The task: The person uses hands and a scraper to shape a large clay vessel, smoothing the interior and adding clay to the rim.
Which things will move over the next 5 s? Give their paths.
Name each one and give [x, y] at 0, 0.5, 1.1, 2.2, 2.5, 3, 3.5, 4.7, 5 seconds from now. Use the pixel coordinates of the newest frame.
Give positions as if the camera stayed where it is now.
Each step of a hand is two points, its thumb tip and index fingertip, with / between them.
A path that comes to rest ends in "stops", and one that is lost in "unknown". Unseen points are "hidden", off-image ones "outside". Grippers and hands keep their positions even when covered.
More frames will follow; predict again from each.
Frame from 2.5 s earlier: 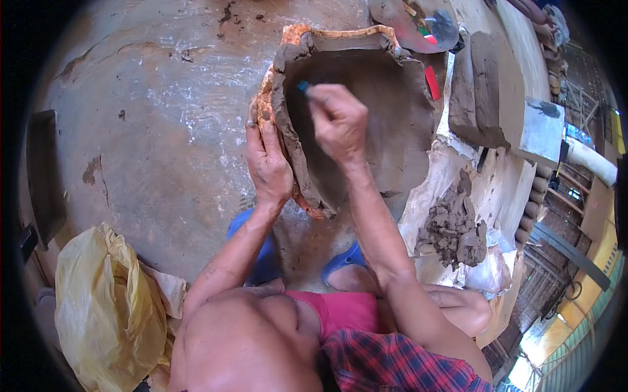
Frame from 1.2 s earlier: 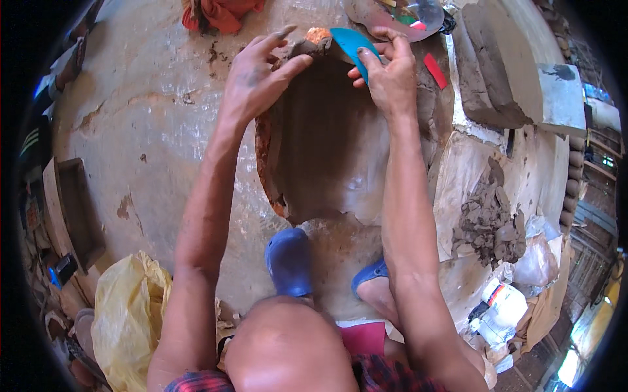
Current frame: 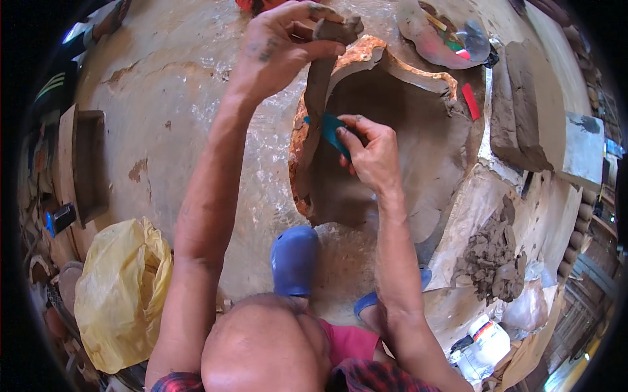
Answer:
clay-lined orange-rimmed mold half: [378, 137] [378, 137] [378, 137] [378, 137] [378, 137] [378, 137] [378, 137] [335, 138] [342, 131]
teal plastic scraper: [332, 132] [354, 224] [462, 236] [456, 176] [443, 165] [380, 109] [321, 107] [528, 297] [507, 245]
long clay strip: [320, 78] [307, 128] [485, 220] hidden hidden hidden hidden hidden hidden
wide clay strip: hidden hidden hidden [473, 140] [449, 131] [465, 119] [410, 48] hidden hidden
left hand: [339, 51]/[341, 17] [299, 62]/[292, 19] [533, 224]/[574, 150] [436, 120]/[448, 82] [439, 124]/[443, 105] [464, 118]/[462, 101] outside [307, 217]/[318, 211] [274, 173]/[288, 167]
right hand: [342, 130]/[336, 123] [361, 222]/[354, 216] [461, 238]/[474, 221] [458, 175]/[452, 171] [445, 160]/[437, 158] [380, 101]/[366, 105] [321, 92]/[309, 100] [526, 302]/[523, 302] [511, 253]/[504, 249]

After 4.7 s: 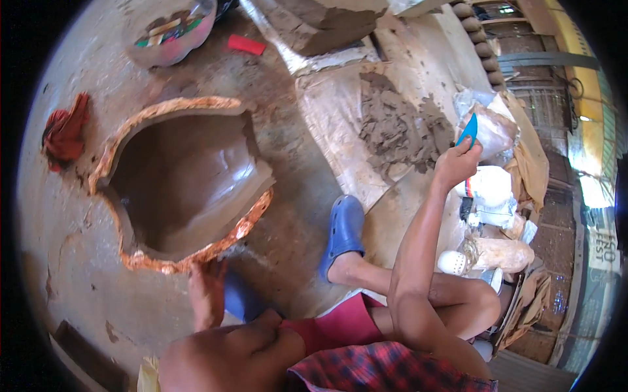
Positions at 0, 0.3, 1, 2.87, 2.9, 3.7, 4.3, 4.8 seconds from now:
clay-lined orange-rimmed mold half: [182, 184] [178, 176] [172, 160] [120, 214] [120, 214] [166, 171] [79, 271] [71, 268]
teal plastic scraper: [468, 131] [382, 113] [170, 212] hidden hidden [307, 149] stops
left hand: [198, 262]/[211, 247] [155, 255]/[165, 240] [152, 250]/[151, 233] [150, 275]/[147, 259] [134, 270]/[131, 253] [121, 199]/[121, 188] [93, 328]/[90, 312] [281, 365]/[255, 361]
right hand: [469, 138]/[467, 141] [378, 118]/[373, 122] [160, 246]/[155, 242] [196, 257]/[168, 228] [202, 233]/[178, 208] [223, 123]/[225, 116] [53, 218]/[58, 209] [424, 142]/[420, 137]

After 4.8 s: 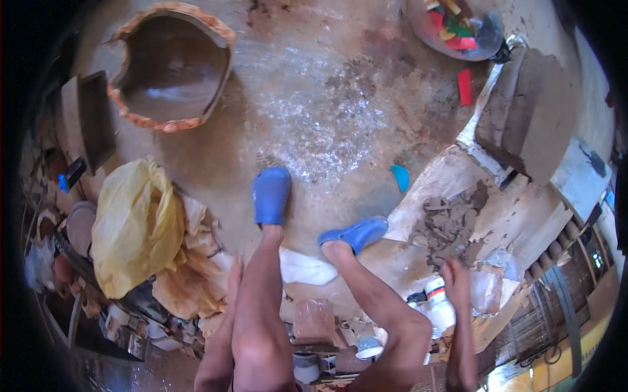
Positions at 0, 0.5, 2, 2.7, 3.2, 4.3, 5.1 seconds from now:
left hand: [255, 266]/[240, 247] [146, 323]/[151, 305] unknown
right hand: [445, 266]/[448, 260] [456, 319]/[445, 318] unknown

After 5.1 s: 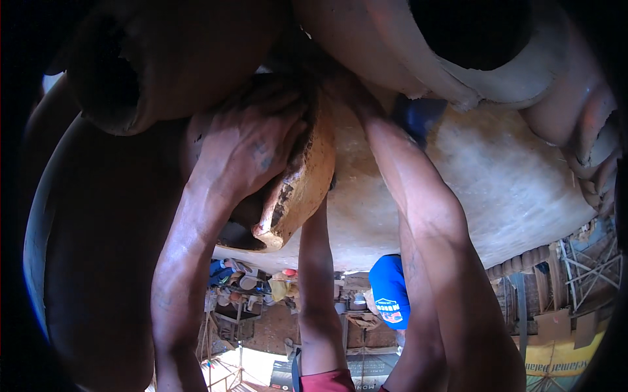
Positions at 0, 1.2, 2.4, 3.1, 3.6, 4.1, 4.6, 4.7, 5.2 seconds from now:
pale yellow mold half: [302, 171] [307, 169] [328, 167] [297, 183] [312, 212] [324, 181] [320, 177] [320, 172] [332, 192]
round clay pot: [235, 162] [232, 165] [274, 151] [238, 188] [234, 179] [229, 167] [230, 168] [218, 174] [267, 147]
left hand: [295, 124]/[302, 104] [294, 122]/[301, 104] [346, 102]/[348, 95] [288, 114]/[296, 102] [286, 111]/[289, 91] [234, 195]/[249, 183] [263, 178]/[280, 187] [242, 176]/[275, 185] [211, 242]/[215, 223]
right hand: [307, 67]/[313, 51] [320, 69]/[317, 49] [351, 65]/[354, 51] [301, 76]/[298, 69] [335, 65]/[334, 57] [344, 78]/[335, 74] [341, 65]/[335, 66] [343, 61]/[333, 62] [338, 71]/[331, 70]

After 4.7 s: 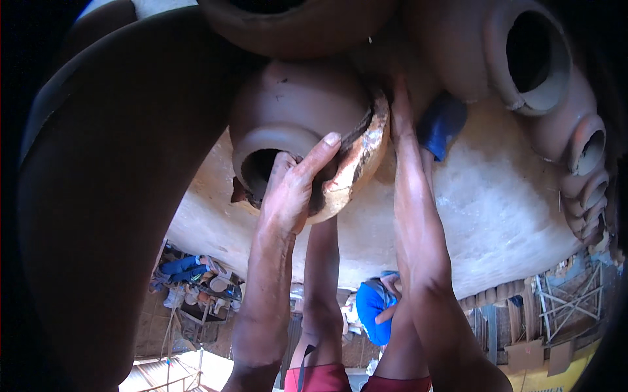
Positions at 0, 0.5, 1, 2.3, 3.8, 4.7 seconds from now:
pale yellow mold half: [353, 165] [352, 189] [336, 205] [289, 222] [289, 222] [317, 205]
round clay pot: [297, 125] [299, 134] [309, 130] [308, 121] [283, 134] [289, 125]
left hand: [331, 130]/[344, 153] [221, 217]/[228, 199] [240, 183]/[250, 159] [237, 232]/[245, 211] [254, 214]/[284, 186] [215, 306]/[223, 283]
right hand: [395, 73]/[380, 72] [384, 81]/[372, 80] [408, 101]/[393, 98] [402, 93]/[402, 96] [277, 141]/[246, 123] [321, 226]/[320, 220]

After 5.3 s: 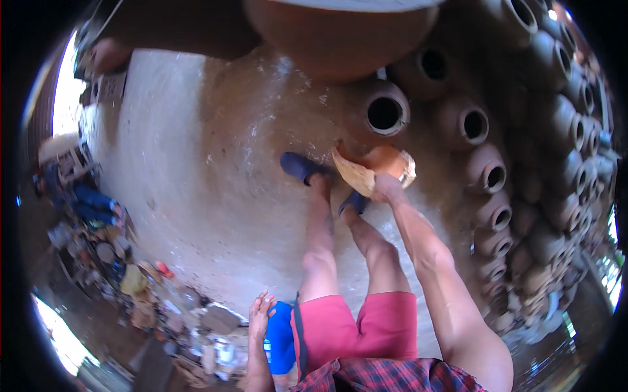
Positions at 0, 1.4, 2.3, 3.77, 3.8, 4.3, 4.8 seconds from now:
pale yellow mold half: [373, 169] [145, 276] [116, 287] [161, 341] [164, 344] [170, 336] [164, 313]
left hand: [268, 298]/[266, 291] [213, 341]/[213, 339] [169, 342]/[171, 339] [166, 340]/[169, 338] [166, 341]/[169, 339] [158, 334]/[161, 328] [160, 311]/[161, 306]
right hand: [375, 197]/[377, 187] [155, 282]/[155, 270] [113, 285]/[114, 280] [158, 340]/[162, 340] [161, 342]/[165, 343] [166, 335]/[170, 335] [161, 313]/[164, 312]

